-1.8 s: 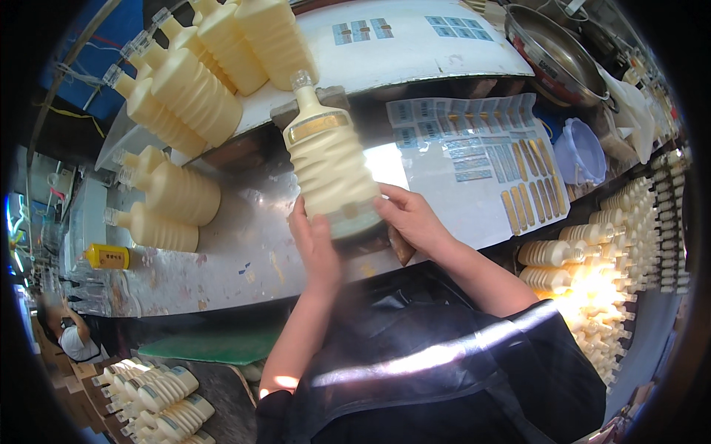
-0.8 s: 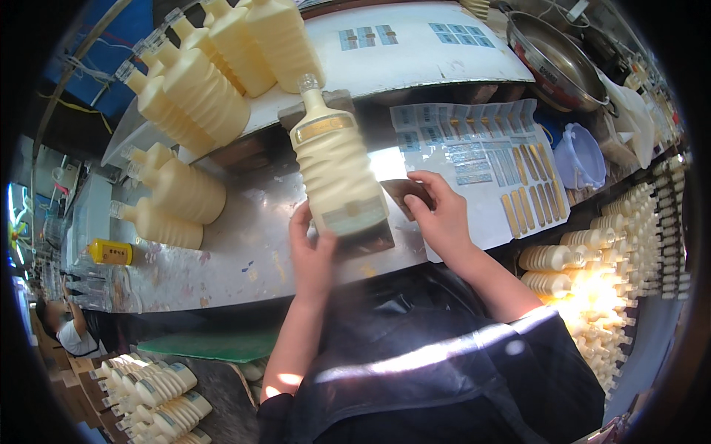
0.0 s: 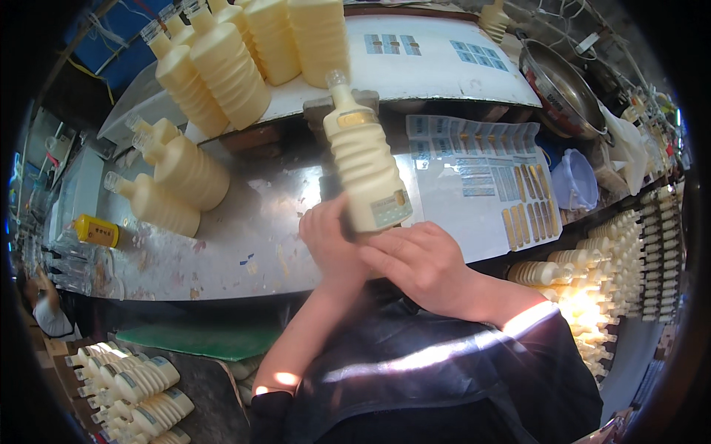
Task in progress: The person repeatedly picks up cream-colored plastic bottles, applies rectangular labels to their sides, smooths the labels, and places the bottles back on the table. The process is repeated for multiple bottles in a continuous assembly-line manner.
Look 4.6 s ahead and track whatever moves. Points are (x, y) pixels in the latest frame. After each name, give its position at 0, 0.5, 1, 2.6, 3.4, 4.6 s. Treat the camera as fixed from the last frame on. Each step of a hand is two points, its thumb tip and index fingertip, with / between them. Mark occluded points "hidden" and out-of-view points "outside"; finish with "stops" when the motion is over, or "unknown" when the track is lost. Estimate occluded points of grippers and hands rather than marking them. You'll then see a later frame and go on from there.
cream ribbed bottle: (367, 166) (362, 169) (355, 169) (358, 169) (358, 169) (351, 167)
flat brown scraper: (411, 203) (406, 204) (382, 233) (391, 220) hidden (415, 225)
left hand: (378, 220)/(347, 194) (374, 230)/(341, 197) (357, 214)/(320, 193) (336, 210)/(331, 194) (321, 215)/(327, 200) (348, 231)/(325, 198)
right hand: (391, 257)/(373, 245) (406, 208)/(415, 192) (392, 224)/(395, 205) (407, 227)/(402, 215) (349, 269)/(330, 256) (417, 202)/(407, 200)

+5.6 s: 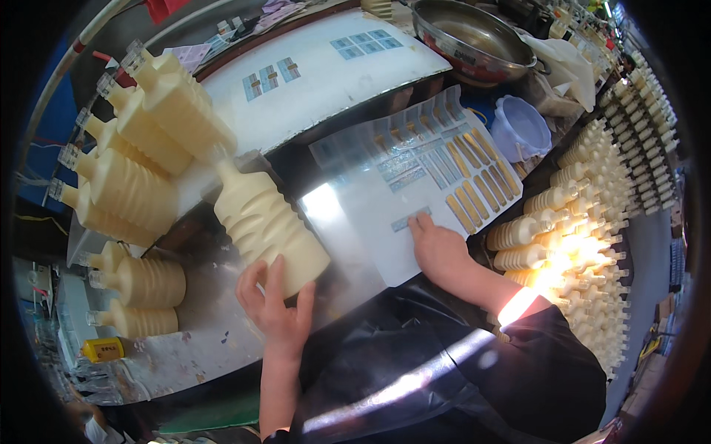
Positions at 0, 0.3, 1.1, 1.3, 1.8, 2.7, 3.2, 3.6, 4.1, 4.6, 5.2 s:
flat brown scraper: hidden hidden hidden hidden (309, 208) (314, 225) (319, 220) (318, 223) (322, 230) (316, 223) (316, 240)
blue-grey label strip: (410, 220) (409, 230) (370, 269) (327, 275) (238, 201) (244, 204) (245, 205) (246, 205) (250, 202) (247, 203) (244, 205)
left hand: (308, 284)/(280, 261) (307, 285)/(286, 264) (367, 261)/(384, 263) (317, 254)/(317, 248) (228, 217)/(232, 220) (231, 205)/(231, 203) (216, 217)/(229, 204) (230, 209)/(233, 202) (231, 212)/(231, 203) (220, 216)/(227, 203) (225, 226)/(224, 209)
right hand: (424, 242)/(418, 225) (415, 249)/(404, 229) (396, 290)/(382, 286) (369, 275)/(343, 278) (282, 184)/(262, 187) (257, 195)/(276, 182) (263, 184)/(272, 179) (263, 189)/(275, 181) (269, 187)/(266, 184) (268, 181)/(260, 183) (274, 192)/(271, 179)

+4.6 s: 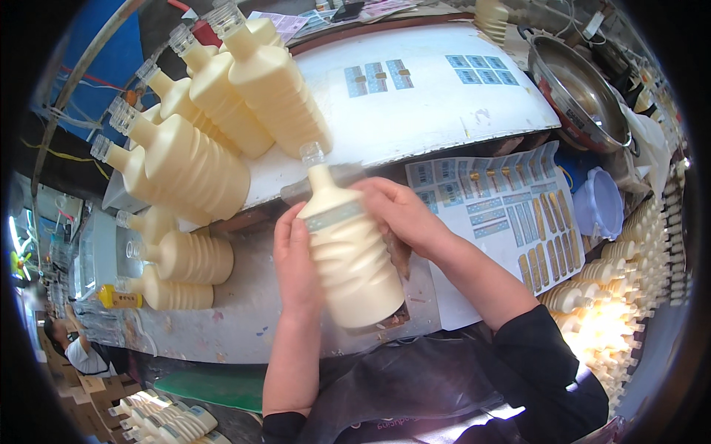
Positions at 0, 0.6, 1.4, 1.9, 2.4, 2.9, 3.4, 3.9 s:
flat brown scraper: (398, 253) (394, 272) (386, 263) (404, 286) (415, 275) (414, 259) (404, 256) (400, 260)
left hand: (296, 218)/(306, 204) (301, 232)/(301, 209) (300, 219)/(305, 207) (323, 251)/(294, 220) (358, 254)/(309, 222) (310, 232)/(299, 211) (308, 219)/(308, 209) (309, 218)/(308, 209)
right hand: (360, 196)/(347, 192) (365, 211)/(362, 192) (349, 204)/(361, 198) (384, 224)/(369, 203) (389, 222)/(373, 198) (381, 195)/(376, 185) (365, 196)/(366, 193) (358, 202)/(364, 197)

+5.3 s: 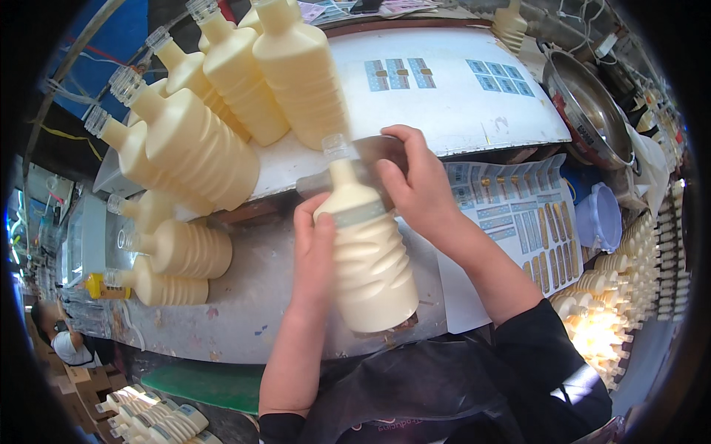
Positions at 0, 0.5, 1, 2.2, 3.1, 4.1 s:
flat brown scraper: (379, 159) (386, 159) (319, 163) (412, 252) (416, 253) (409, 269)
left hand: (321, 211)/(328, 197) (320, 220)/(324, 201) (311, 216)/(333, 197) (341, 207)/(322, 191) (338, 215)/(319, 195) (349, 213)/(358, 192)
right hand: (383, 163)/(388, 131) (393, 163)/(396, 131) (336, 181)/(332, 146) (381, 188)/(380, 209) (393, 196)/(386, 193) (387, 213)/(386, 201)

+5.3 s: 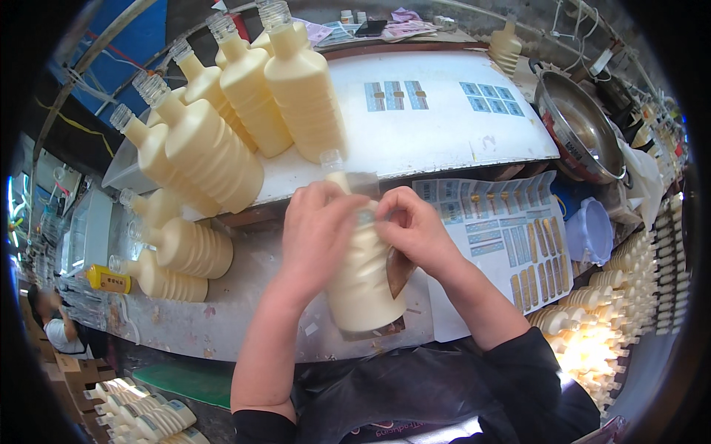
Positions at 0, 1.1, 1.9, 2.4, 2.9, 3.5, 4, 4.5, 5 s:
flat brown scraper: (398, 272) (403, 268) (400, 268) (398, 258) (396, 263) stops
blue-grey label strip: (363, 216) (358, 220) (358, 220) (354, 221) (350, 223) stops
left hand: (348, 217)/(359, 201) (344, 216)/(337, 202) (347, 216)/(337, 201) (347, 219)/(340, 202) (341, 225)/(326, 200) (346, 218)/(327, 205) (349, 219)/(326, 205) (345, 216)/(326, 205) (329, 212)/(326, 205)
right hand: (376, 218)/(376, 205) (374, 214)/(379, 210) (375, 212)/(383, 191) (386, 202)/(391, 187) (370, 212)/(374, 207) (366, 209)/(358, 199) (366, 211)/(359, 201) (365, 206)/(358, 201) (367, 203)/(358, 203)

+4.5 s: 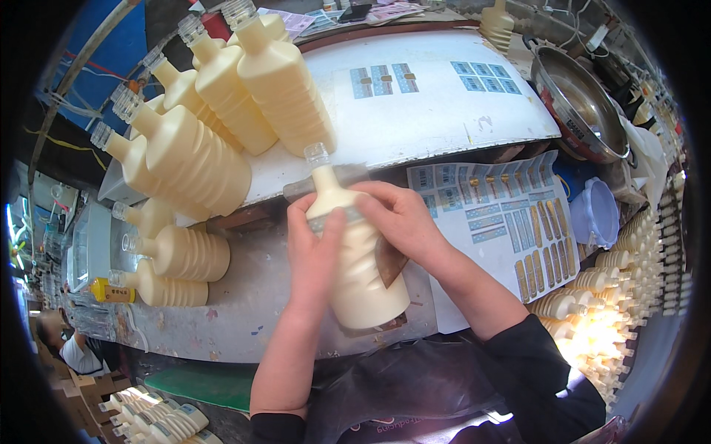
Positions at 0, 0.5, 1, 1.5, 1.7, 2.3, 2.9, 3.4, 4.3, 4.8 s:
flat brown scraper: (389, 262) (391, 260) (392, 258) (378, 162) (301, 172) (348, 171) (333, 171) (309, 174) (319, 167) (329, 169)
blue-grey label strip: (344, 216) (341, 216) (344, 215) (338, 213) (336, 214) (331, 219) (332, 218) (328, 219) (321, 221) hidden
left hand: (337, 210)/(318, 199) (321, 207)/(318, 199) (328, 208)/(320, 202) (346, 256)/(306, 215) (358, 260)/(313, 217) (356, 265)/(304, 228) (377, 271)/(329, 233) (388, 264)/(320, 232) (298, 218)/(314, 205) (309, 210)/(324, 206)
right hand: (357, 199)/(351, 193) (359, 195)/(351, 195) (351, 203)/(351, 196) (383, 154)/(377, 139) (323, 172)/(327, 139) (359, 169)/(359, 140) (346, 169)/(344, 142) (325, 184)/(318, 152) (331, 174)/(333, 152) (342, 181)/(345, 154)

